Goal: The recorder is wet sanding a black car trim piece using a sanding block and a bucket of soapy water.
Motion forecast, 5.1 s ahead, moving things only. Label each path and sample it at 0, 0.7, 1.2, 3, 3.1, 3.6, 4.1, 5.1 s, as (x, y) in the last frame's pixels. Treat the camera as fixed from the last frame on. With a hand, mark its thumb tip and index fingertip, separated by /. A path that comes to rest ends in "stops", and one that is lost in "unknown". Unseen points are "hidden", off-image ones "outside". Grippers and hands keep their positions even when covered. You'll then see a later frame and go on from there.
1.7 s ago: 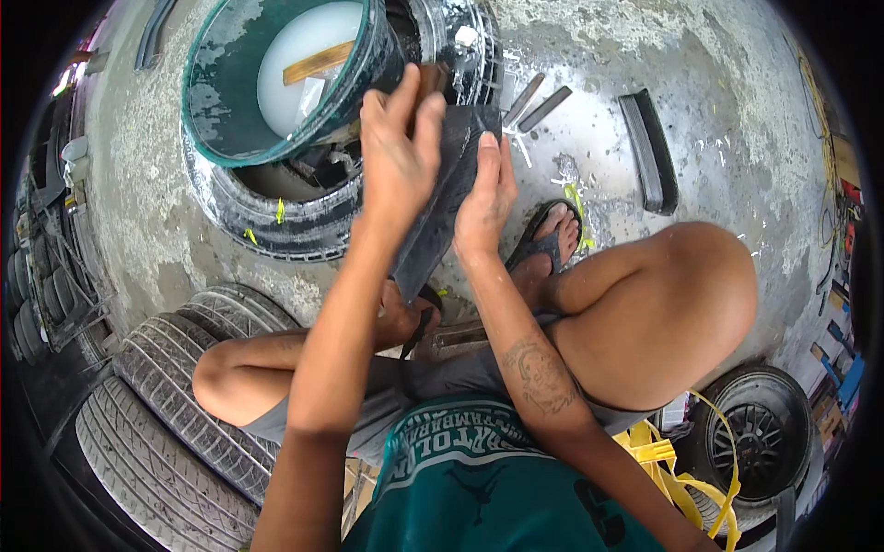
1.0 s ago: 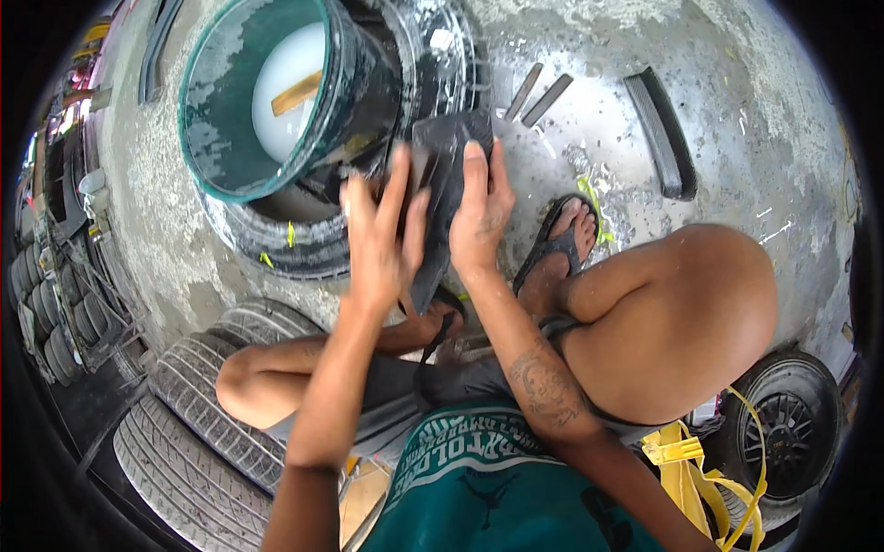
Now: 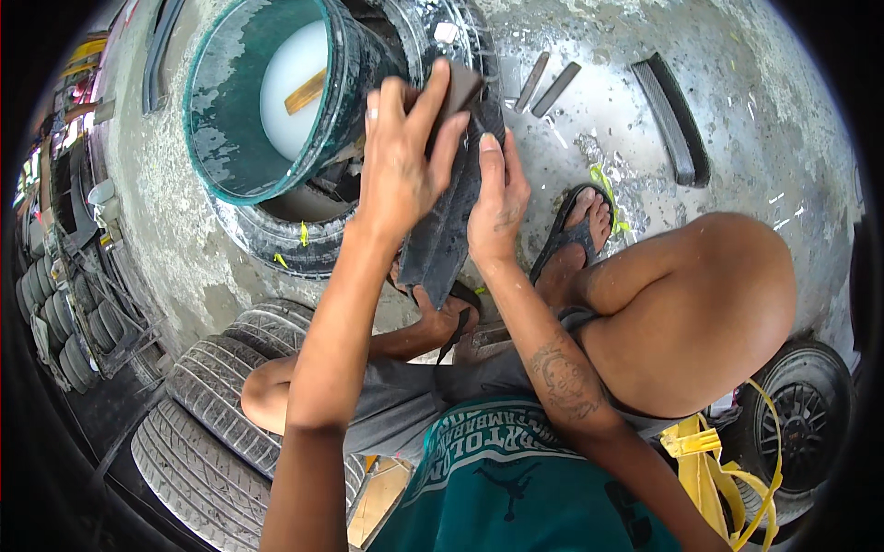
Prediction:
black carbon-fiber trim piece: (447, 210) (454, 208) (459, 194) (459, 200) (467, 191) (472, 183) (482, 182) (483, 186)
brown sandpaper-wrapped sanding block: (450, 103) (462, 109) (320, 71) (390, 194) (425, 189) (427, 111) (442, 187) (433, 114)
left hand: (454, 138)/(441, 81) (457, 136)/(452, 83) (322, 58)/(315, 56) (397, 196)/(374, 164) (432, 182)/(407, 146) (438, 125)/(409, 94) (453, 168)/(424, 136) (442, 122)/(413, 95)
right hand: (491, 138)/(497, 127) (490, 137)/(503, 126) (498, 141)/(499, 128) (503, 132)/(513, 126) (503, 136)/(515, 130) (499, 135)/(508, 128) (508, 136)/(514, 128) (509, 135)/(516, 128)

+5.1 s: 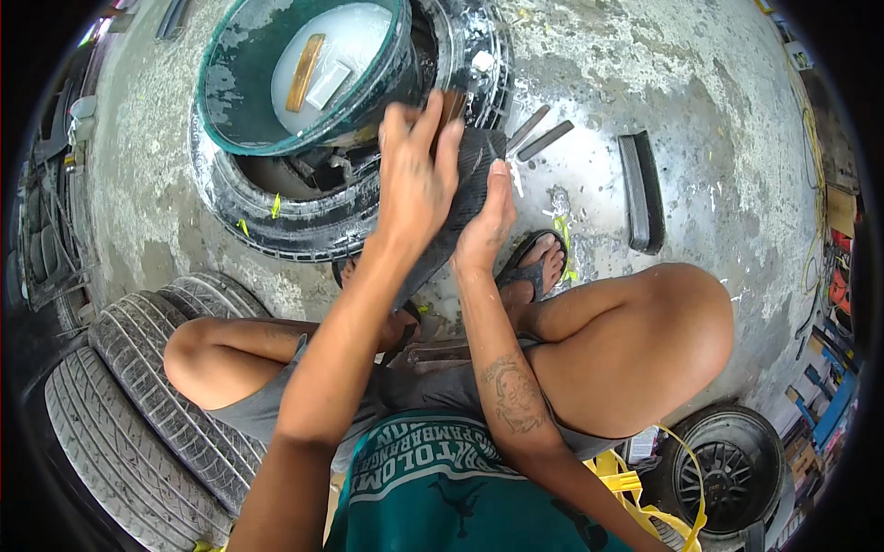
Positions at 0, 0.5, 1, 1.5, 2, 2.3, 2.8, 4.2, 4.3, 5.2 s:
black carbon-fiber trim piece: (459, 207) (460, 207) (471, 218) (477, 219) (463, 223) (451, 216) (443, 207) (448, 215) (435, 212) (451, 204)
brown sandpaper-wrapped sanding block: (442, 127) (410, 213) (387, 220) (391, 212) (453, 161) (426, 194) (468, 116) (442, 178) (458, 119) (420, 184)
left hand: (448, 137)/(431, 104) (420, 212)/(406, 175) (394, 223)/(381, 186) (398, 219)/(387, 180) (443, 179)/(448, 129) (428, 194)/(437, 151) (456, 150)/(469, 106) (442, 177)/(446, 134) (457, 145)/(465, 105) (436, 184)/(422, 143)
right hand: (499, 166)/(501, 163) (510, 170)/(491, 156) (531, 175)/(497, 161) (529, 176)/(499, 160) (510, 180)/(492, 165) (499, 177)/(498, 167) (493, 171)/(495, 162) (491, 170)/(494, 157) (486, 171)/(488, 158) (477, 176)/(492, 153)

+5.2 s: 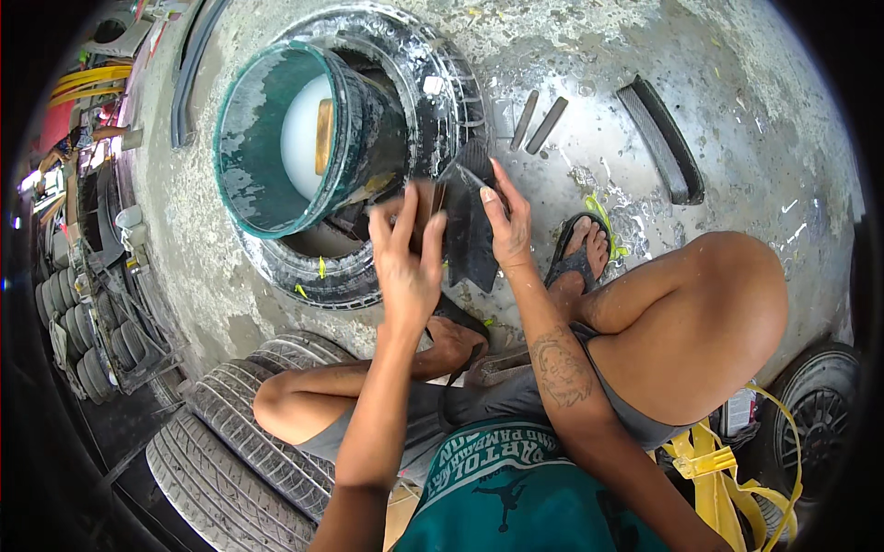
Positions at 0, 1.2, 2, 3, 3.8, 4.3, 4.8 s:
black carbon-fiber trim piece: (470, 221) (469, 219) (478, 220) (365, 98) (410, 145) (403, 120) (359, 105)
brown sandpaper-wrapped sanding block: (421, 217) (422, 188) (421, 151) (325, 291) (341, 277) (331, 277) (329, 284)
left hand: (436, 212)/(410, 180) (433, 204)/(411, 169) (432, 159)/(403, 137) (338, 293)/(307, 265) (349, 279)/(330, 248) (338, 283)/(318, 252) (338, 283)/(310, 257)
right hand: (482, 188)/(493, 159) (484, 189)/(492, 159) (492, 186)/(498, 159) (267, 103)/(319, 81) (381, 152)/(387, 136) (361, 116)/(358, 94) (305, 132)/(346, 83)

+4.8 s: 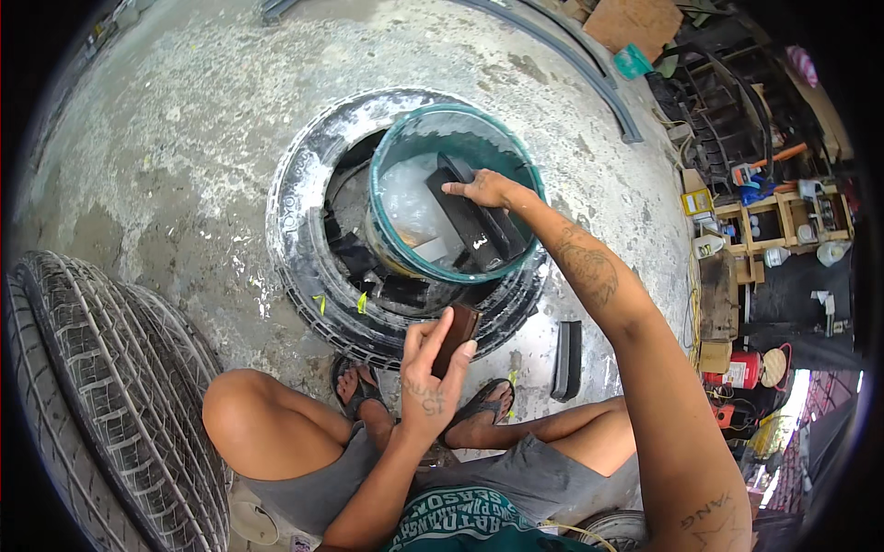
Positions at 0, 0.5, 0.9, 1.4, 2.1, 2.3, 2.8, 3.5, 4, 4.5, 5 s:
black carbon-fiber trim piece: (475, 218) (515, 224) (507, 322) (495, 340) (477, 331) (471, 330) (535, 341) (559, 386) (557, 383) (544, 359) (540, 355)
brown sandpaper-wrapped sanding block: (453, 341) (452, 347) (407, 347) (389, 381) (392, 373) (397, 377) (425, 339) (454, 376) (488, 419) (469, 396) (453, 378)
left hand: (471, 347)/(452, 308) (460, 344)/(445, 312) (416, 348)/(400, 318) (407, 366)/(395, 335) (413, 369)/(399, 338) (410, 371)/(400, 342) (429, 339)/(426, 310) (555, 375)/(568, 346) (600, 401)/(597, 378) (569, 383)/(562, 382) (554, 387)/(550, 373)
right hand: (437, 190)/(468, 188) (519, 198)/(543, 168) (544, 316)/(538, 297) (527, 344)/(517, 334) (498, 332)/(495, 333) (496, 334)/(490, 330) (551, 344)/(545, 332) (563, 390)/(585, 339) (529, 399)/(536, 371) (524, 393)/(554, 349) (525, 392)/(557, 346)

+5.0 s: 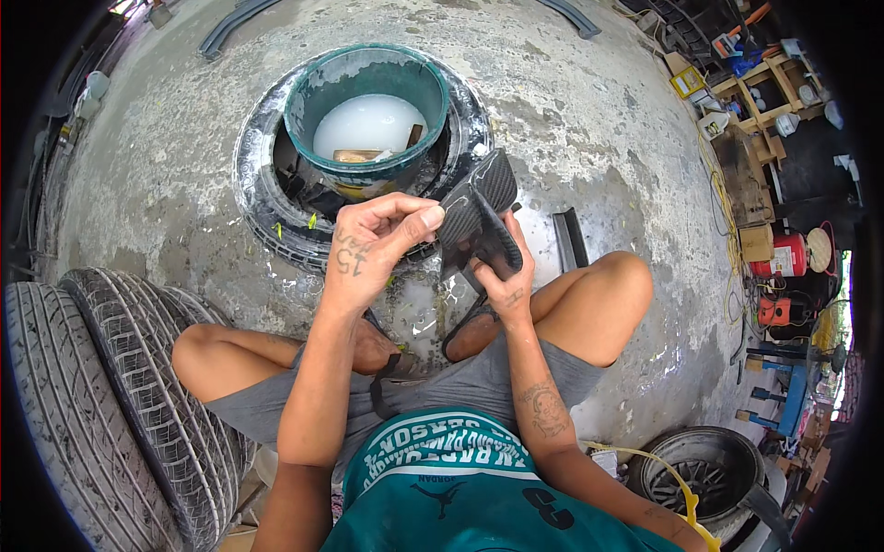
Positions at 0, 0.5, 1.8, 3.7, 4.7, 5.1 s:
black carbon-fiber trim piece: (478, 221) (449, 236) (441, 251) (420, 260) (444, 248) (432, 250)
brown sandpaper-wrapped sanding block: (359, 244) (361, 242) (412, 218) (385, 224) (439, 218) (430, 198)
left hand: (434, 214)/(438, 208) (378, 232)/(371, 208) (424, 226)/(420, 199) (394, 213)/(374, 190) (433, 235)/(441, 205) (430, 214)/(432, 185)
right hand: (475, 264)/(495, 208) (462, 267)/(481, 216) (440, 255)/(460, 237) (445, 242)/(446, 242) (446, 238)/(439, 247) (451, 233)/(441, 245)

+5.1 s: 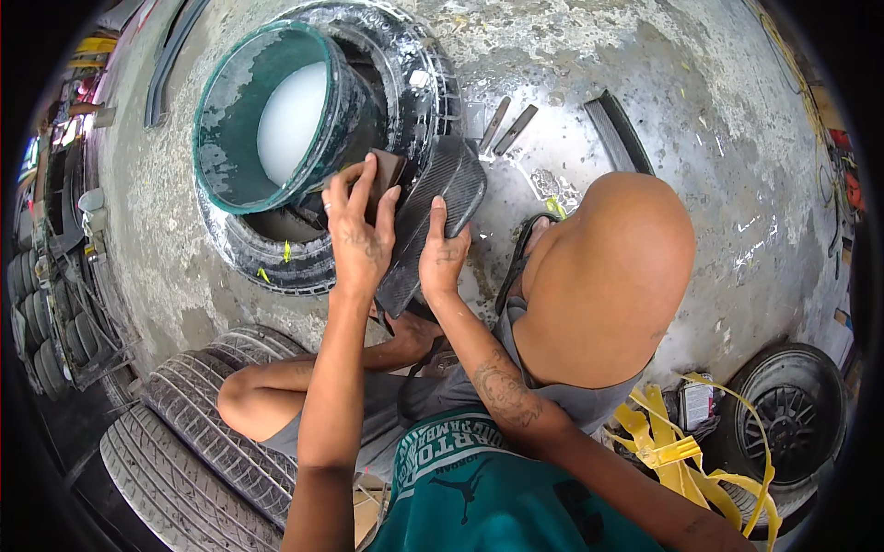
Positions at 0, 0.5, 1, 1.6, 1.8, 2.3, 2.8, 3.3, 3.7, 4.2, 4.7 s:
black carbon-fiber trim piece: (430, 221) (434, 200) (442, 196) (426, 205) (438, 206) (432, 213) (447, 212) stops
brown sandpaper-wrapped sanding block: (378, 182) (404, 157) (408, 188) (409, 124) (388, 228) (346, 290) (374, 264) (327, 300) (366, 231) (368, 280) (377, 250)
left hand: (391, 198)/(375, 163) (409, 178)/(399, 139) (416, 187)/(410, 150) (417, 141)/(402, 110) (400, 224)/(389, 187) (360, 296)/(342, 265) (389, 263)/(372, 228) (338, 297)/(314, 274) (381, 249)/(357, 214) (380, 283)/(371, 247) (388, 260)/(381, 221)
right hand: (440, 197)/(445, 203) (457, 185)/(442, 195) (460, 191)/(447, 194) (455, 183)/(440, 187) (469, 184)/(450, 189) (471, 173)/(460, 175) (458, 178)/(457, 174) (460, 176)/(458, 169) (456, 177)/(453, 175) (465, 175)/(453, 176) (467, 176)/(453, 179)

